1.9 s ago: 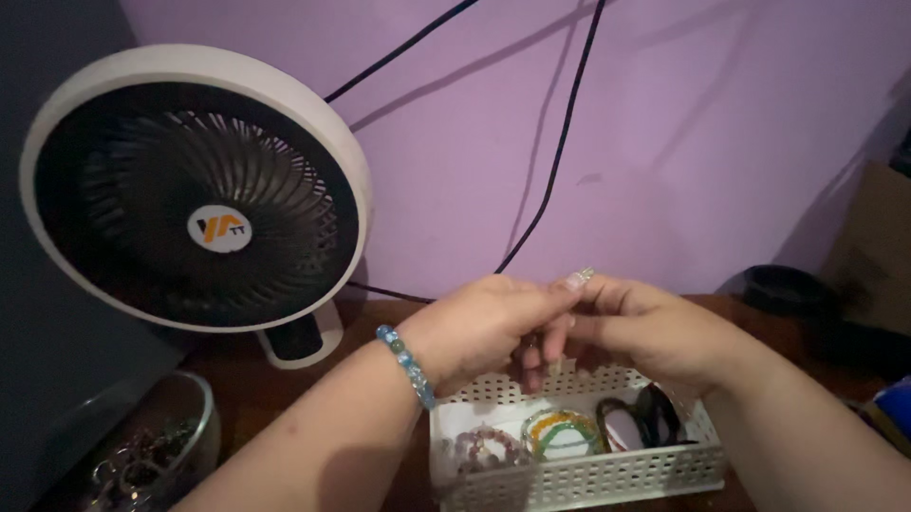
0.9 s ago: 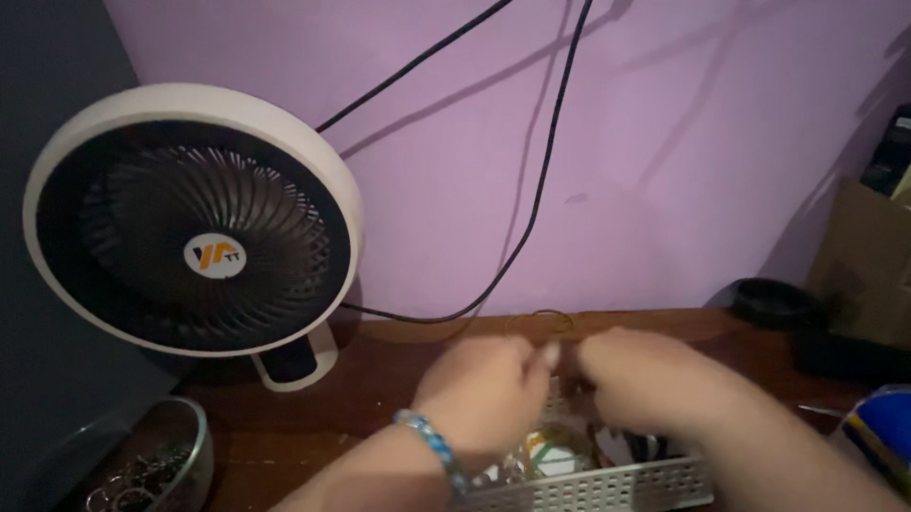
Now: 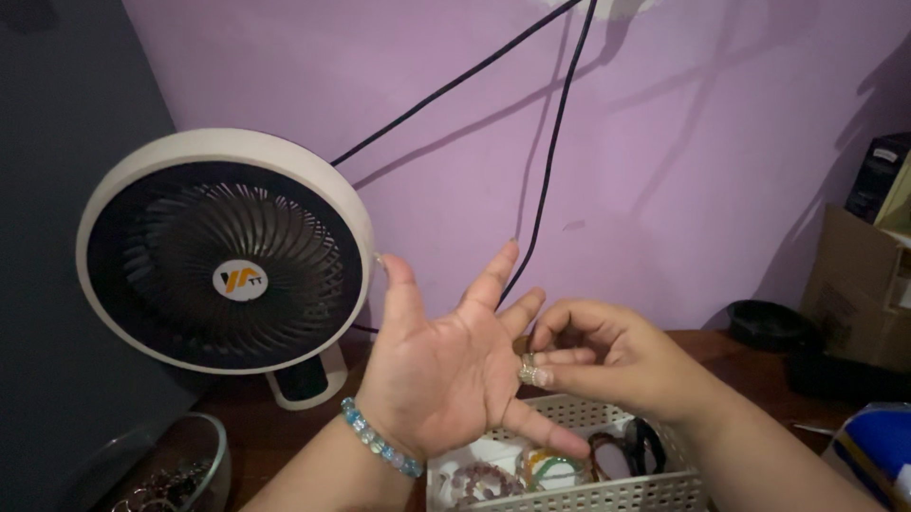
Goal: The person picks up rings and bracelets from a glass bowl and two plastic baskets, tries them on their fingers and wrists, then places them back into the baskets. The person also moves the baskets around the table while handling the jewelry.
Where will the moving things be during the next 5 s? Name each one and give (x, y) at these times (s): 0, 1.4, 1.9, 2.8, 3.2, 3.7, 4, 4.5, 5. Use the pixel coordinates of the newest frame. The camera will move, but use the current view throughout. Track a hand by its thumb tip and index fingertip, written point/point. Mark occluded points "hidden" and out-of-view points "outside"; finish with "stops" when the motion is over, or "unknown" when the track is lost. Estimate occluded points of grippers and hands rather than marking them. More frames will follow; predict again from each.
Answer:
blue beaded bracelet: (380, 439) (344, 484) outside outside outside (390, 395) (442, 361) (484, 369) (517, 376)
small ring: (528, 367) (524, 384) (475, 475) hidden hidden hidden hidden hidden hidden
left hand: (368, 252)/(523, 250) (353, 299)/(474, 299) (443, 488)/(450, 395) outside (468, 501)/(465, 459) (470, 331)/(473, 332) (504, 344)/(496, 328) (550, 349)/(556, 349) (513, 351)/(521, 353)
right hand: (542, 372)/(534, 351) (542, 379)/(522, 364) (475, 489)/(480, 477) outside outside (434, 440)/(421, 440) (494, 371)/(483, 382) (556, 307)/(547, 338) (534, 353)/(527, 349)

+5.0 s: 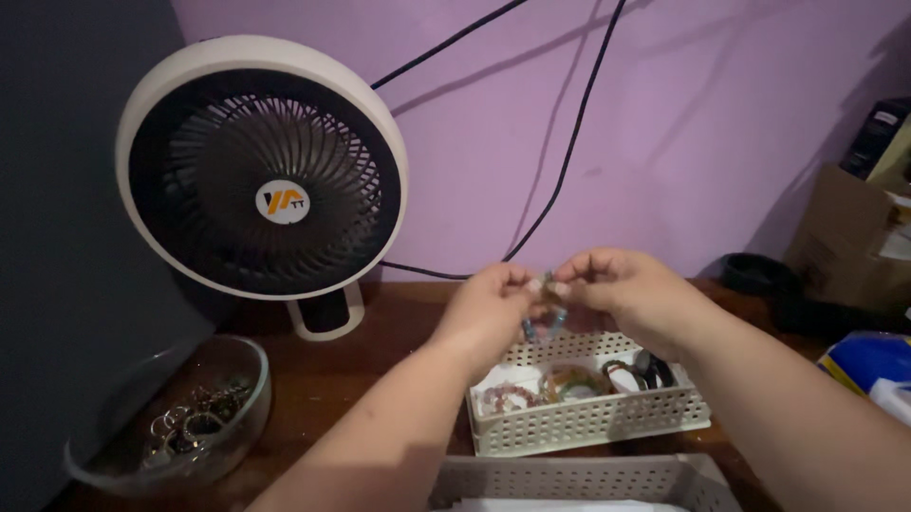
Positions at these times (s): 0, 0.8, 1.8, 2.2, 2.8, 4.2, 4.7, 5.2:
white perforated plastic basket: (587, 394) (587, 394) (580, 335) (577, 340) (651, 299) stops
gray perforated plastic basket: (581, 491) (581, 491) (581, 491) (581, 491) (581, 491) (669, 382) stops
blue beaded bracelet: (544, 309) (572, 384) (571, 344) stops
left hand: (542, 284)/(547, 288) (559, 377)/(543, 363) (473, 302)/(460, 309) (473, 304)/(459, 309) (469, 374)/(431, 367) (581, 335)/(569, 313) (491, 303)/(485, 293) (515, 290)/(523, 286)
right hand: (563, 286)/(554, 284) (592, 374)/(598, 360) (667, 306)/(678, 311) (667, 311)/(678, 309) (612, 392)/(608, 371) (683, 341)/(683, 316) (573, 301)/(570, 273) (587, 255)/(594, 255)

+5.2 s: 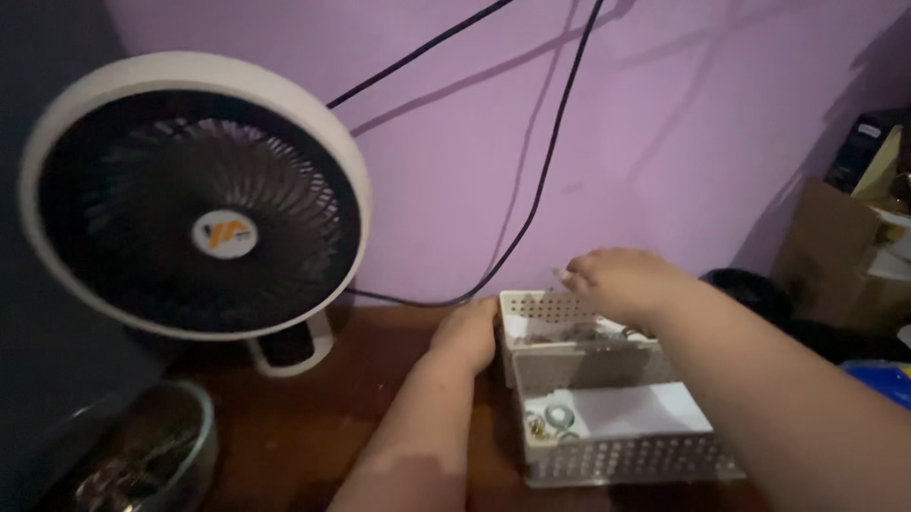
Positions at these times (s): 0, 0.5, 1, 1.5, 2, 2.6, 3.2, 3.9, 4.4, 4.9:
gold bangle: hidden hidden (497, 340) (446, 363) (440, 358) (421, 374) (408, 361) (325, 485) (331, 442) (423, 452)
left hand: (491, 313)/(500, 308) (536, 305)/(527, 302) (468, 323)/(470, 321) (431, 369)/(431, 357) (422, 387)/(421, 381) (409, 382)/(422, 389) (417, 386)/(416, 337) (432, 379)/(413, 301) (423, 345)/(422, 281) (547, 361)/(555, 270)
right hand: (565, 278)/(573, 277) (542, 275)/(557, 285) (505, 301)/(513, 280) (450, 363)/(452, 316) (455, 347)/(454, 335) (413, 380)/(425, 383) (413, 412)/(403, 370) outside/(318, 506) (371, 499)/(413, 479) outside/(357, 385)

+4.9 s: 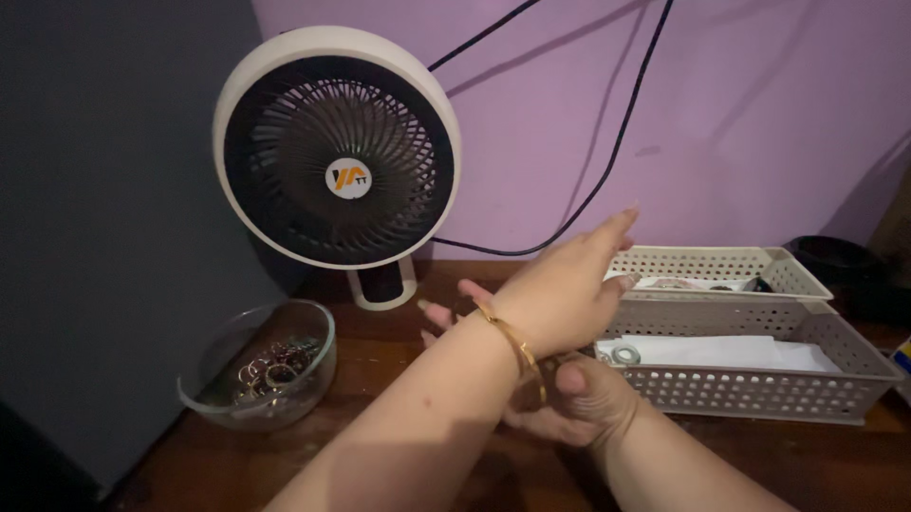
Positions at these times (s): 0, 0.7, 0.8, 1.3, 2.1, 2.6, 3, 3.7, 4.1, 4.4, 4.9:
glass bowl of jewelry: (259, 367) (259, 367) (259, 367) (259, 367) (277, 364) (470, 378) (516, 385) stops
gold bangle: (512, 348) (492, 333) (492, 339) (409, 387) outside (344, 479) (416, 369) (412, 406) (407, 406) (381, 399) (413, 415)
thin gold chain bracelet: hidden hidden hidden hidden hidden hidden hidden (526, 343) (528, 324) (517, 288) (513, 287)
left hand: (623, 281)/(633, 203) (579, 278)/(606, 214) (581, 283)/(612, 221) (495, 332)/(509, 290) (310, 400)/(313, 384) (490, 398)/(469, 403) (501, 346)/(495, 340) (524, 349)/(516, 344) (504, 309)/(510, 310) (465, 265)/(498, 276) (519, 289)/(522, 238)
right hand: (574, 379)/(463, 288) (509, 378)/(474, 344) (509, 384)/(474, 353) (480, 424)/(442, 381) (348, 387)/(326, 364) (562, 414)/(537, 399) (542, 389)/(554, 353) (531, 319)/(543, 321) (549, 309)/(548, 291) (535, 306)/(529, 289) (528, 317)/(527, 315)

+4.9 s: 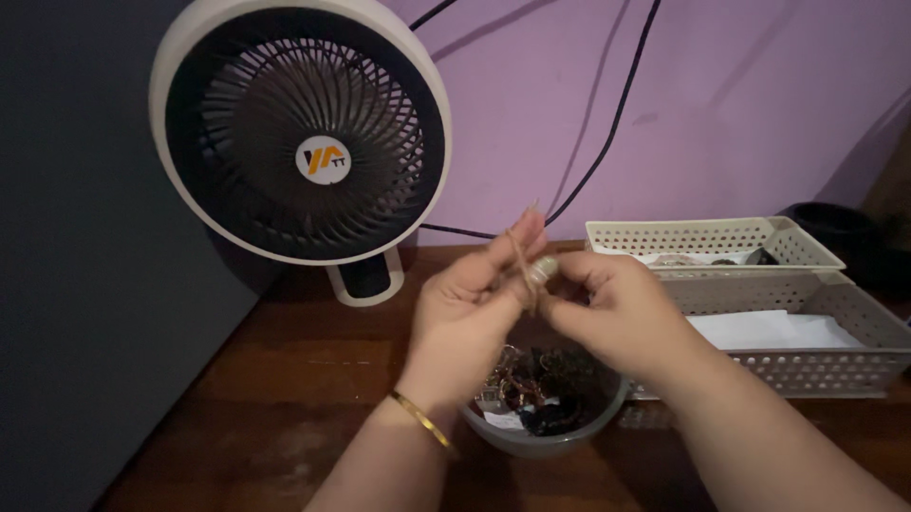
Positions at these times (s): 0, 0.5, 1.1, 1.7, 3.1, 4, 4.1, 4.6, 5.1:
gold bangle: (423, 421) (433, 423) (423, 429) (415, 410) (466, 357) (472, 362) (472, 362) (476, 365) (471, 377)
thin gold chain bracelet: (524, 270) (521, 273) (457, 303) (440, 343) hidden hidden hidden hidden hidden
left hand: (535, 274)/(535, 216) (520, 275)/(523, 211) (494, 242)/(351, 183) (515, 254)/(439, 162) (556, 321)/(567, 263) (598, 343)/(618, 292) (598, 343)/(618, 292) (579, 346)/(598, 295) (569, 347)/(586, 299)
right hand: (539, 302)/(536, 300) (537, 313)/(520, 300) (516, 347)/(505, 354) (494, 417)/(480, 394) (540, 401)/(459, 293) (522, 396)/(476, 319) (521, 399)/(477, 317) (513, 420)/(456, 311) (513, 421)/(451, 342)

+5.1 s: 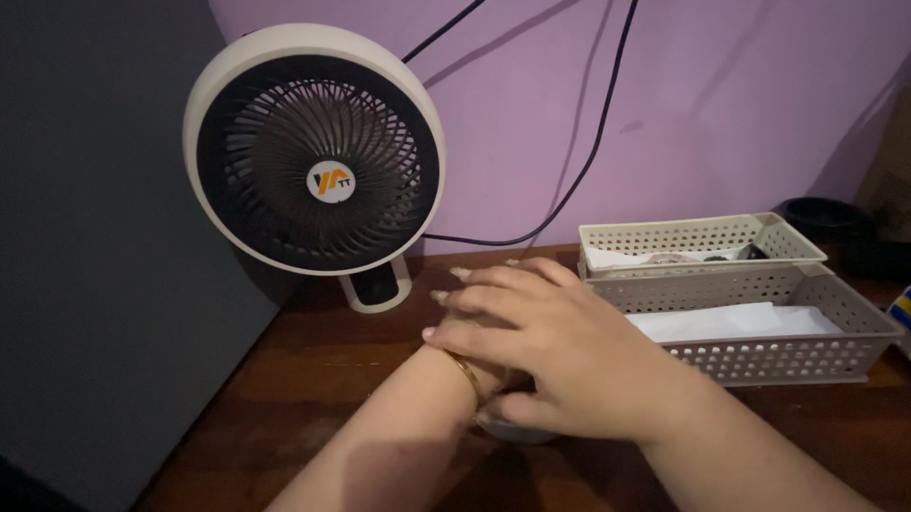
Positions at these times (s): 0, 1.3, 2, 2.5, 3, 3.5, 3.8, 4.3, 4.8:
gold bangle: (467, 375) hidden (431, 389) (431, 393) (427, 393) (415, 396) (415, 400) (400, 392) (399, 401)
thin gold chain bracelet: hidden hidden (452, 352) (455, 357) (441, 358) (427, 372) (427, 373) (417, 367) (416, 373)
left hand: (556, 345)/(572, 299) (550, 349)/(565, 306) (495, 352)/(499, 341) (494, 345)/(503, 328) (502, 345)/(508, 303) (484, 316)/(489, 310) (484, 321)/(491, 312) (485, 311)/(486, 304) (511, 322)/(497, 312)
right hand: (495, 409)/(435, 339) (486, 425)/(424, 346) (556, 374)/(555, 356) (544, 370)/(546, 353) (485, 379)/(458, 358) (528, 364)/(521, 348) (541, 385)/(550, 370) (522, 348)/(539, 327) (528, 288)/(518, 287)

